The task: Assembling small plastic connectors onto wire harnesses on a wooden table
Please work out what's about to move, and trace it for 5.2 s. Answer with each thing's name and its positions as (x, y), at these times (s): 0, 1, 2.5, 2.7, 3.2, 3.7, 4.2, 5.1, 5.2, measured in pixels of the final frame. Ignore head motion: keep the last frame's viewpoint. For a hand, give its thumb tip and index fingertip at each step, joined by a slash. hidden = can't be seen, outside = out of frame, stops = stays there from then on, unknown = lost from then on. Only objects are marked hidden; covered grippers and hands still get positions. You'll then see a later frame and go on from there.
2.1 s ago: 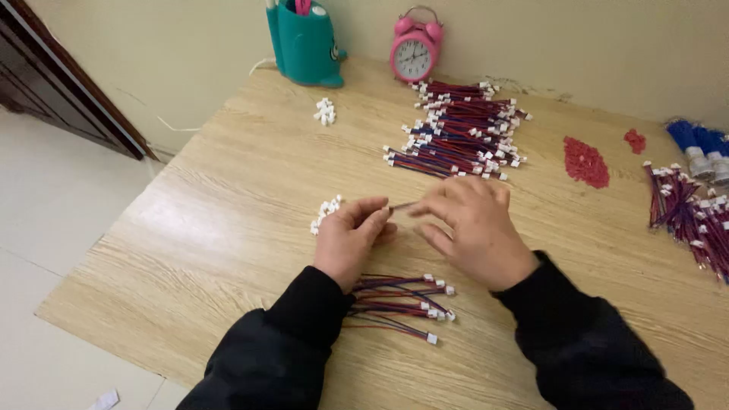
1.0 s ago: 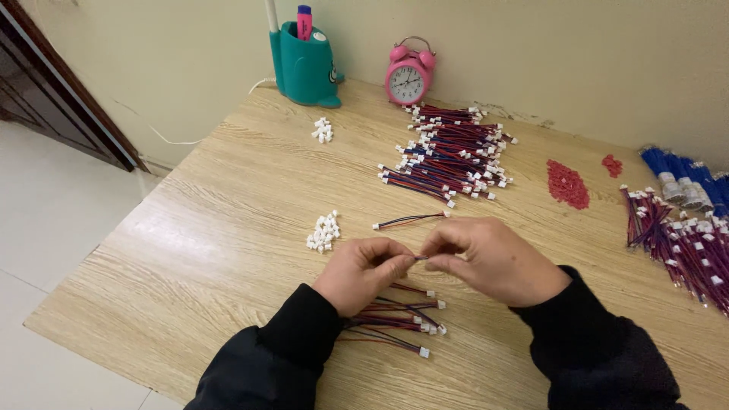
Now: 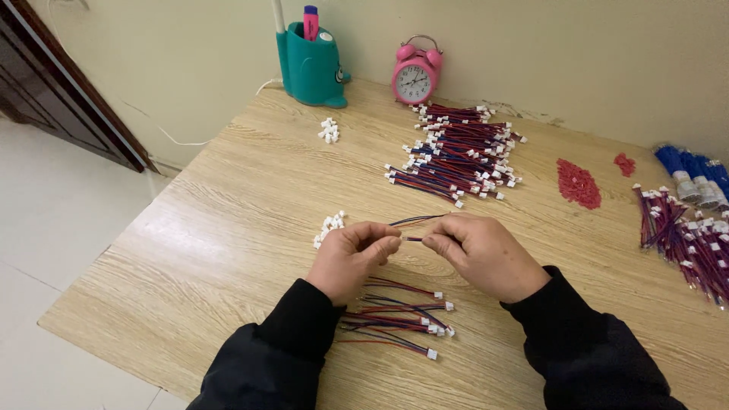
red, blue and black wire harness: (417, 239) (410, 242) (414, 253) stops
left hand: (397, 243)/(397, 236) (399, 240)/(403, 240) (394, 239)/(387, 232) (392, 236)/(394, 237) (393, 247)/(398, 242) (402, 249)/(400, 246) (399, 250)/(399, 251) stops
right hand: (426, 237)/(421, 239) (415, 240)/(411, 242) (417, 249)/(419, 253) (415, 249)/(417, 251) (418, 250)/(422, 252) (416, 249)/(421, 252) (411, 250)/(415, 254) stops

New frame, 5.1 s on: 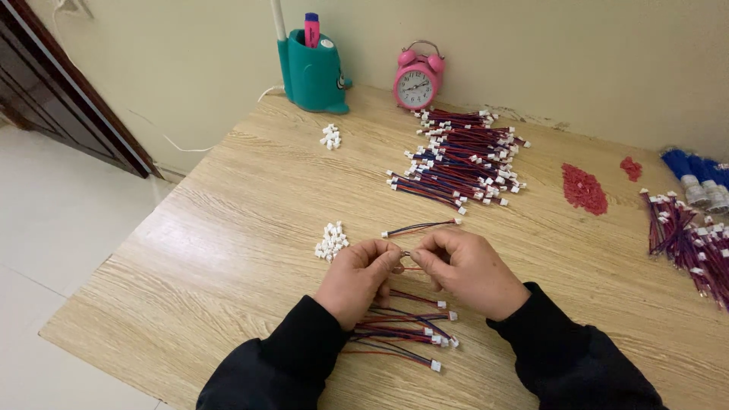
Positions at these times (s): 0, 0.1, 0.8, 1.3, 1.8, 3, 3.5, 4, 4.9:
red, blue and black wire harness: (411, 259) (411, 259) (412, 255) (412, 260) (412, 260) (412, 264) (411, 259) (410, 261) (402, 245)
left hand: (399, 248)/(402, 256) (400, 250)/(403, 258) (395, 247)/(401, 247) (393, 251)/(401, 244) (396, 253)/(402, 248) (399, 257)/(401, 248) (396, 255)/(399, 248) (400, 257)/(402, 251) (388, 242)/(393, 237)

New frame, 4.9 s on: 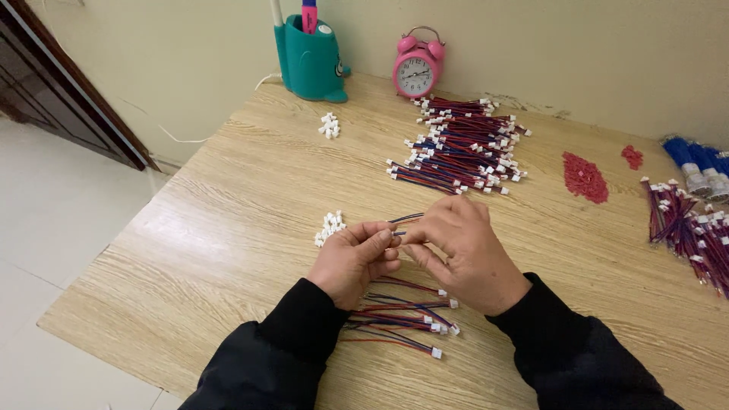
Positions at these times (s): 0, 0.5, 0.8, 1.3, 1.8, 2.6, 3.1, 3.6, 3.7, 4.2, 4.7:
red, blue and black wire harness: (404, 284) (404, 284) (404, 284) (404, 284) (404, 284) (424, 256) (422, 257) (441, 247) (440, 246) (409, 246) (405, 241)
left hand: (388, 233)/(393, 228) (390, 235)/(396, 231) (389, 235)/(395, 231) (395, 239)/(400, 236) (385, 234)/(384, 213) (414, 260)/(417, 257) (414, 260)/(421, 254) (397, 252)/(401, 254) (395, 252)/(398, 252) (399, 247)/(400, 245) (399, 245)/(397, 243)
right hand: (407, 244)/(404, 246) (414, 238)/(416, 239) (414, 236)/(417, 240) (406, 241)/(411, 242) (426, 269)/(426, 260) (441, 244)/(435, 246) (426, 260)/(423, 259) (492, 245)/(486, 247) (485, 244)/(485, 233) (414, 249)/(413, 253) (412, 240)/(409, 243)

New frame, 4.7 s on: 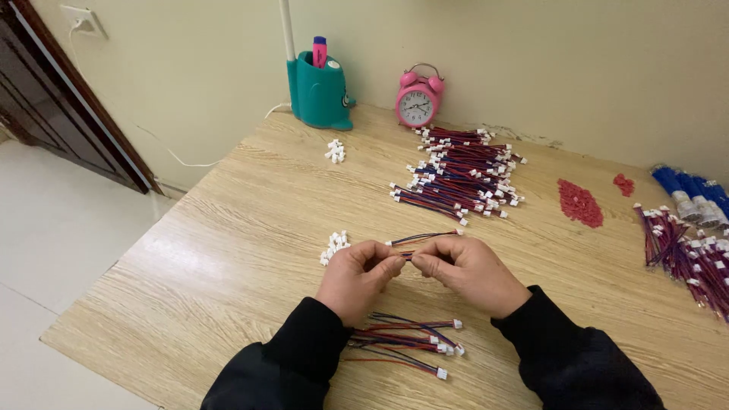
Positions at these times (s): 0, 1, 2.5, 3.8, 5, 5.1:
left hand: (402, 264)/(400, 262) (401, 264)/(401, 264) (379, 245)/(381, 249) (385, 247)/(389, 250) (392, 252)/(396, 256) (390, 252)/(394, 256)
right hand: (415, 258)/(412, 262) (412, 261)/(410, 265) (412, 266)/(424, 284) (411, 261)/(414, 273) stops

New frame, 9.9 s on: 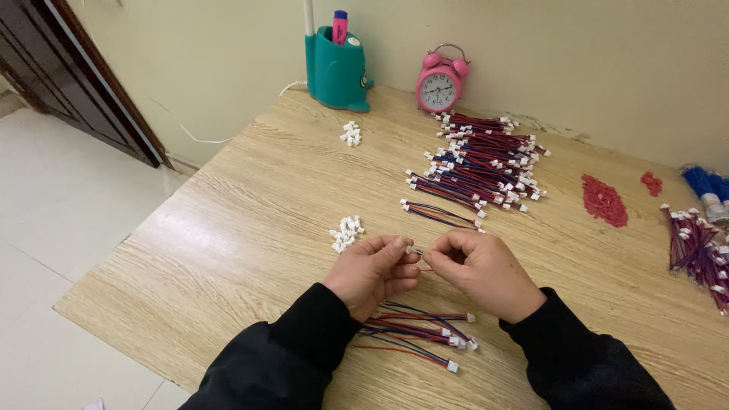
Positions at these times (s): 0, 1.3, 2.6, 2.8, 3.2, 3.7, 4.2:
red, blue and black wire harness: (424, 257) (424, 263) (422, 256) (420, 258) (423, 252) (422, 259) (436, 275)
left hand: (404, 240)/(412, 243) (410, 244)/(414, 247) (408, 241)/(410, 243) (410, 245)/(413, 246) (410, 245)/(416, 238) (421, 259)/(418, 241) (416, 259)/(415, 243)
right hand: (428, 257)/(427, 259) (432, 261)/(432, 267) (424, 255)/(423, 256) (423, 260)/(426, 259) (429, 254)/(429, 255) (418, 270)/(421, 271) (422, 257)/(423, 265)

